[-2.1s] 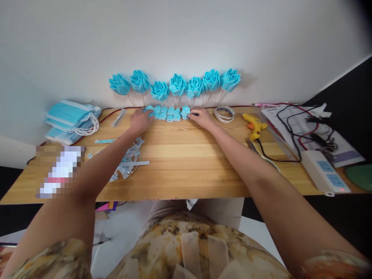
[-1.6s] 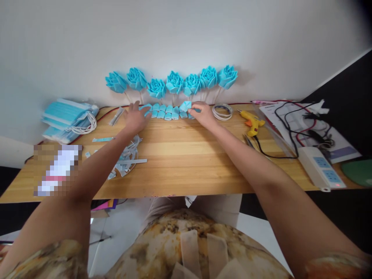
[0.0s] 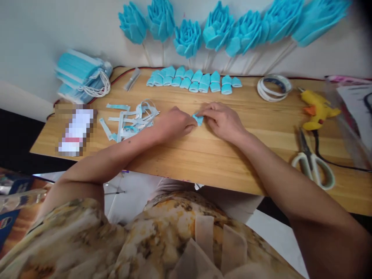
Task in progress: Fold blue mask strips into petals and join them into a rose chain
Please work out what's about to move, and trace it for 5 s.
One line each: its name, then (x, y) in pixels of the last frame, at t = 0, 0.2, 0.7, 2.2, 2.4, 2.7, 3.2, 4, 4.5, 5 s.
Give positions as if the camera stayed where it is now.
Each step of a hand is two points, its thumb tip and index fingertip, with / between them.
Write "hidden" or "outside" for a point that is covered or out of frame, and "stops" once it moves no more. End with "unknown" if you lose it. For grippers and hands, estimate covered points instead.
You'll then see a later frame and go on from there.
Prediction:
blue folded pointed petal: (227, 86) (227, 86) (227, 86) (227, 86) (227, 86) (227, 86) (230, 89) (229, 109) (229, 113) (229, 113)
left hand: (190, 124)/(192, 130) (192, 126)/(196, 121) (185, 127)/(194, 126) (190, 127)/(190, 132) stops
right hand: (208, 118)/(195, 117) (208, 118)/(196, 118) (213, 115)/(201, 109) unknown

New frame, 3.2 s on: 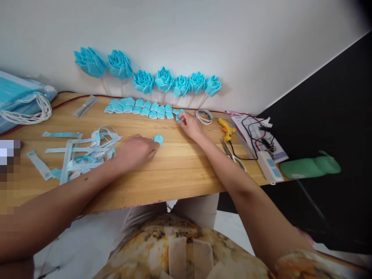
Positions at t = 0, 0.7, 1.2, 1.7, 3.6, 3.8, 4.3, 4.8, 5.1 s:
blue folded pointed petal: (180, 117) (182, 130) (183, 133) stops
blue rose on a stick: (213, 85) (213, 85) (213, 85) (213, 85) (217, 134) (227, 124) (212, 127) (229, 129) (210, 125)
right hand: (183, 122)/(178, 118) (189, 128)/(181, 128) (199, 118)/(201, 109) (207, 92)/(217, 83) (197, 146)/(196, 121) (212, 128)/(207, 116) (218, 148)/(215, 92) (212, 151)/(203, 120) (209, 152)/(222, 93)

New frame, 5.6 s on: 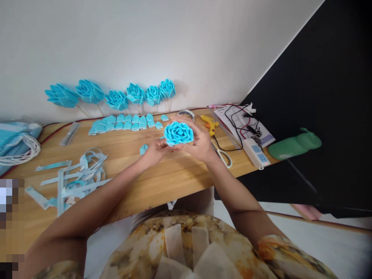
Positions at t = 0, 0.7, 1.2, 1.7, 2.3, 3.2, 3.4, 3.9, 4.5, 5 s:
blue rose on a stick: (179, 133) (172, 135) (180, 130) (198, 78) (186, 83) (183, 86) stops
left hand: (180, 147)/(176, 150) (179, 146)/(178, 150) (177, 144)/(179, 147) (187, 171)/(191, 168) stops
right hand: (171, 152)/(170, 121) (179, 159)/(175, 109) (178, 145)/(173, 122) (190, 83)/(194, 78) (180, 88)/(182, 87) (180, 100)/(179, 101) (179, 101)/(179, 101) (175, 105)/(174, 107) (168, 102)/(169, 103) (168, 97)/(167, 102)

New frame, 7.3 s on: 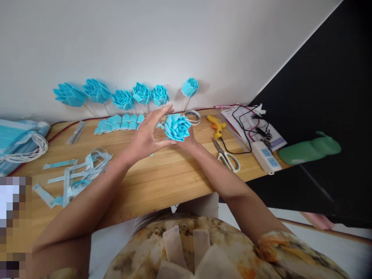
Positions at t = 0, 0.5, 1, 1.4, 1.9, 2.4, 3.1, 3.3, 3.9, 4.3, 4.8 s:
blue rose on a stick: (177, 127) (198, 100) (185, 91) (177, 86) (174, 87) stops
left hand: (177, 144)/(174, 105) (177, 135)/(176, 113) (180, 153)/(184, 152) (180, 157)/(183, 155) (181, 158)/(180, 159) (180, 161)/(184, 160) (171, 157)/(176, 156) (170, 157)/(175, 156) (153, 150)/(159, 149) (83, 119)/(82, 122) (89, 109)/(89, 114)
right hand: (163, 133)/(163, 130) (178, 107)/(176, 108) unknown

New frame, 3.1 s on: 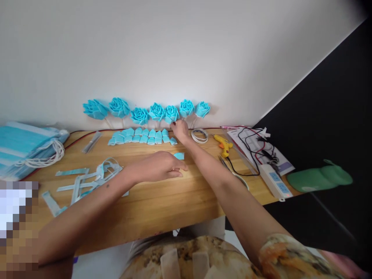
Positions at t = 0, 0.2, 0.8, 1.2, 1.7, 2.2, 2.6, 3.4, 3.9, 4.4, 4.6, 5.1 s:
left hand: (182, 174)/(186, 174) (181, 174)/(185, 173) (165, 166)/(169, 164) (101, 130)/(98, 132) (107, 121)/(106, 125) (106, 120)/(105, 125) (106, 120)/(105, 124) (124, 120)/(122, 123) (122, 121)/(120, 124) (122, 123)/(123, 128) (131, 129)/(131, 125) (145, 126)/(141, 130)
right hand: (171, 122)/(172, 125) (171, 120)/(172, 124) (174, 127)/(171, 126) (170, 154)/(164, 154) (176, 157)/(170, 157) stops

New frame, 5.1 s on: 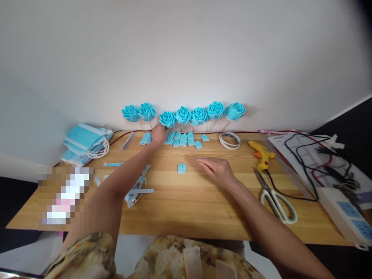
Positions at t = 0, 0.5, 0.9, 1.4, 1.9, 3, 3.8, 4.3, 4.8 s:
left hand: (171, 128)/(168, 131) (166, 127)/(162, 129) (166, 126)/(163, 130) (165, 128)/(166, 132) (181, 126)/(180, 127) (182, 134)/(181, 135) (186, 158)/(185, 163) (176, 169)/(183, 171) (176, 164)/(179, 161)

